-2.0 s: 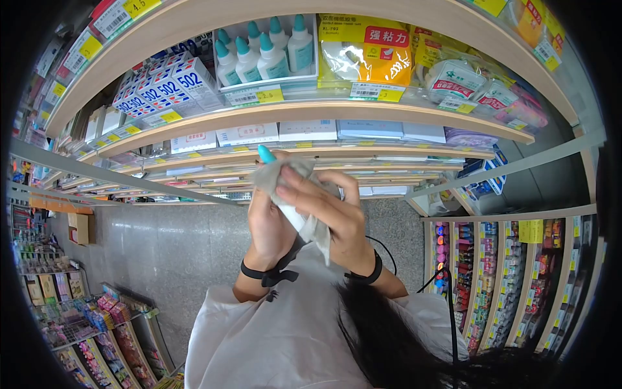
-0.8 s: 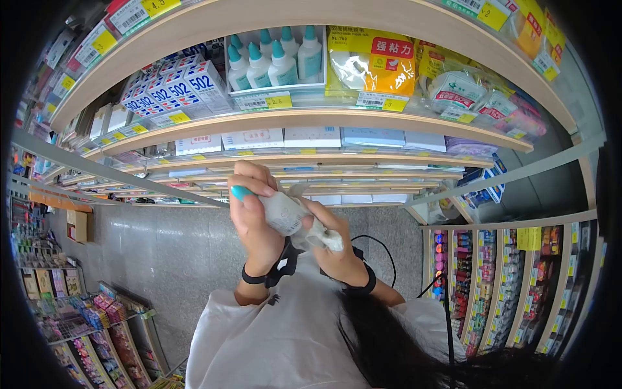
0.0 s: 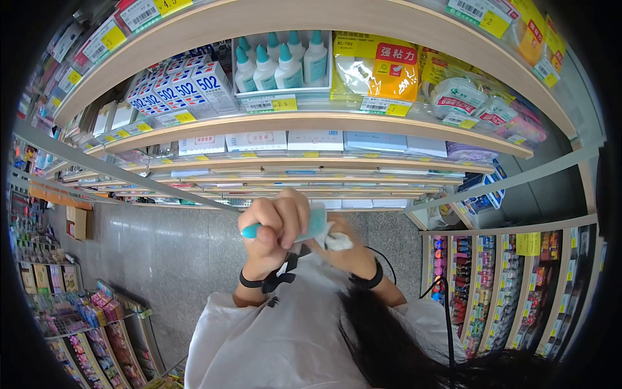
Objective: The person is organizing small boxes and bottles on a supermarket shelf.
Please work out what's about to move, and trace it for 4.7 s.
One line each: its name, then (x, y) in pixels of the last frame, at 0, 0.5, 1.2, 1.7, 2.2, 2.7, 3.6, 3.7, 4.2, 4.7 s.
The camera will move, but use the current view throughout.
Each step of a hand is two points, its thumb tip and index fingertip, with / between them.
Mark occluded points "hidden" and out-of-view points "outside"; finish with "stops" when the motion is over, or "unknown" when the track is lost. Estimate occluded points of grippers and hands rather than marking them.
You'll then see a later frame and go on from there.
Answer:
white glue bottle with teal cap: (296, 225) (303, 234) (302, 216) (323, 125) (311, 64) (313, 61) stops
grey-white wiping cloth: (332, 238) (348, 218) (354, 220) (365, 136) (334, 78) (333, 77) (393, 99) (393, 99) (294, 60) (296, 57)
left hand: (262, 233)/(275, 236) (320, 242)/(309, 240) (324, 226)/(309, 226) (328, 142)/(305, 101) (303, 79)/(295, 59) (303, 78)/(299, 62) (306, 81)/(305, 70) (304, 80)/(303, 69) (283, 85)/(274, 65) (286, 82)/(275, 64)
right hand: (303, 236)/(299, 223) (325, 211)/(319, 211) (325, 221)/(333, 201) (327, 129)/(331, 99) (332, 81)/(331, 49) (320, 77)/(330, 54) (375, 86)/(380, 65) (387, 88)/(387, 63) (288, 63)/(295, 43) (289, 61)/(298, 45)

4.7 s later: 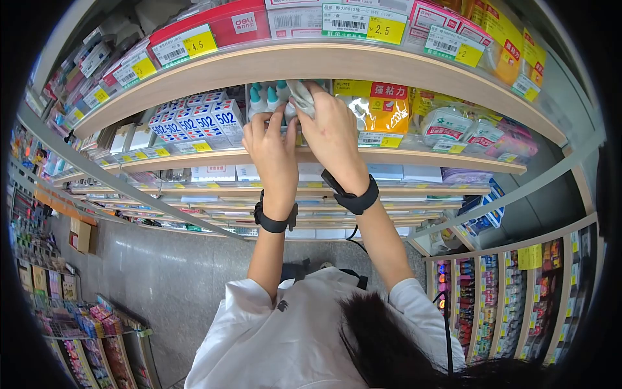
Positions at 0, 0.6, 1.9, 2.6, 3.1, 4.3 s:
white glue bottle with teal cap: (290, 107) (306, 144) (331, 224) (330, 217) stops
grey-white wiping cloth: (301, 98) (343, 160) (369, 203) (370, 210) (375, 209) (376, 199)
left hand: (293, 120)/(284, 104) (306, 151)/(293, 127) (347, 235)/(340, 211) (338, 226)/(333, 205) stops
right hand: (296, 103)/(303, 87) (315, 154)/(320, 129) (375, 186)/(376, 176) (355, 204)/(359, 191) (360, 203)/(364, 191) (369, 198)/(370, 183)

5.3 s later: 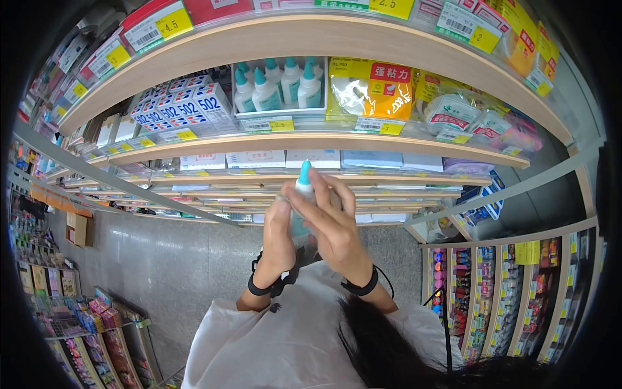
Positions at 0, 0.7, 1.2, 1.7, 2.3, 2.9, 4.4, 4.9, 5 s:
white glue bottle with teal cap: (302, 202) (302, 204) (290, 200) (303, 208) (280, 198) (282, 211) (269, 217) (282, 216) (288, 230)
grey-white wiping cloth: (323, 204) (354, 189) (298, 239) (335, 206) (304, 239) (300, 219) (302, 236) (312, 234) (314, 235)
left hand: (285, 200)/(311, 190) (283, 188)/(314, 189) (263, 186)/(294, 183) (275, 188)/(311, 192) (269, 180)/(284, 176) (263, 188)/(277, 180) (261, 207)/(258, 186) (302, 214)/(286, 180) (310, 236)/(307, 209)
right hand: (304, 217)/(292, 188) (357, 181)/(356, 165) (295, 233)/(288, 225) (322, 196)/(320, 171) (310, 231)/(298, 224) (296, 220)/(287, 204) (282, 245)/(281, 209) (287, 239)/(289, 206) (286, 240)/(287, 206)

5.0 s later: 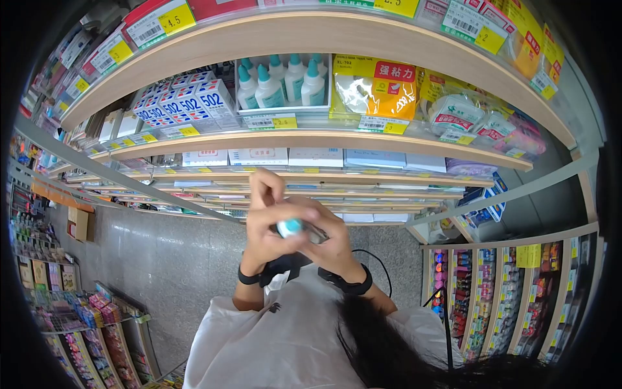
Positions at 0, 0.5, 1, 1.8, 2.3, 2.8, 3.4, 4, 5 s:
white glue bottle with teal cap: (290, 229) (319, 214) (295, 229) (273, 220) (289, 224) (323, 221) (303, 227) (303, 229) (330, 203)
grey-white wiping cloth: (315, 233) (344, 212) (316, 242) (313, 246) (311, 249) (347, 214) (332, 239) (324, 237) (348, 215)
left hand: (311, 234)/(309, 207) (334, 220)/(335, 200) (325, 234)/(304, 233) (216, 214)/(245, 226) (248, 219)/(266, 224) (325, 223)/(323, 207) (332, 220)/(308, 224) (333, 232)/(309, 226) (317, 216)/(318, 183)
right hand: (287, 239)/(288, 204) (321, 204)/(334, 176) (317, 229)/(301, 212) (303, 223)/(290, 201) (321, 230)/(312, 204) (337, 229)/(338, 206) (322, 246)/(316, 229) (325, 243)/(311, 232) (324, 217)/(331, 195)

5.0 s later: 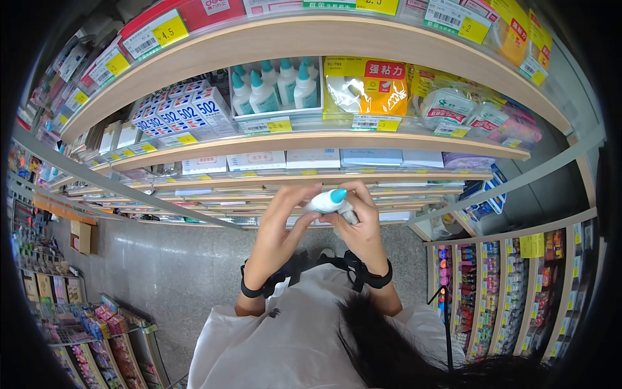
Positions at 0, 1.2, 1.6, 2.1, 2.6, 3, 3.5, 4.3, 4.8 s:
white glue bottle with teal cap: (327, 201) (280, 102) (277, 99) (281, 95) stops
grey-white wiping cloth: (346, 213) (299, 121) (300, 118) (300, 115) (296, 118) (296, 117) (299, 119) (255, 114) (252, 113)
left hand: (316, 215)/(314, 183) (275, 113)/(266, 96) (274, 110)/(264, 95) (273, 111)/(271, 98) (273, 111)/(270, 93) (275, 112)/(271, 92) (269, 118)/(271, 97) (252, 127)/(251, 100) (249, 124)/(246, 98)
right hand: (322, 216)/(328, 195) (290, 115)/(292, 88) (288, 108)/(294, 93) (290, 102)/(296, 92) (290, 107)/(292, 94) (290, 108)/(292, 91) (289, 110)/(292, 94) (250, 87)/(260, 78) (258, 83)/(255, 71)

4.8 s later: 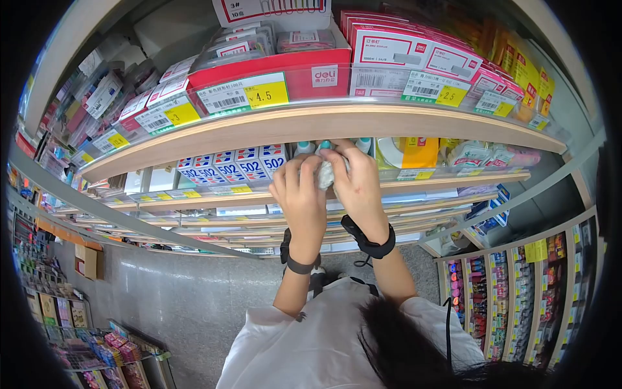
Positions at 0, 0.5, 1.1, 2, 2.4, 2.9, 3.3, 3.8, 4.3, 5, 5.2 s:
white glue bottle with teal cap: (326, 155) (343, 212) (336, 240) (357, 241) (343, 237) (324, 223) (320, 219) (327, 223) (320, 229) (311, 224) (307, 221)
grey-white wiping cloth: (327, 175) (350, 237) (355, 201) (400, 211) (333, 235) (334, 241) (350, 224) (349, 229) (350, 230) (322, 258) (336, 263)
left hand: (313, 180)/(316, 158) (348, 212)/(336, 183) (352, 246)/(342, 225) (371, 253)/(359, 226) (328, 235)/(338, 218) (289, 231)/(316, 209) (295, 229)/(314, 202) (291, 226)/(318, 202) (300, 217)/(319, 210) (290, 215)/(312, 208) (319, 231)/(295, 203)
right hand: (332, 147)/(327, 134) (354, 213)/(351, 197) (370, 225)/(363, 180) (409, 214)/(412, 196) (344, 241)/(335, 230) (330, 248)/(320, 241) (327, 246)/(314, 237) (335, 257)/(325, 255) (357, 235)/(349, 235) (327, 255)/(313, 263) (345, 251)/(337, 250)

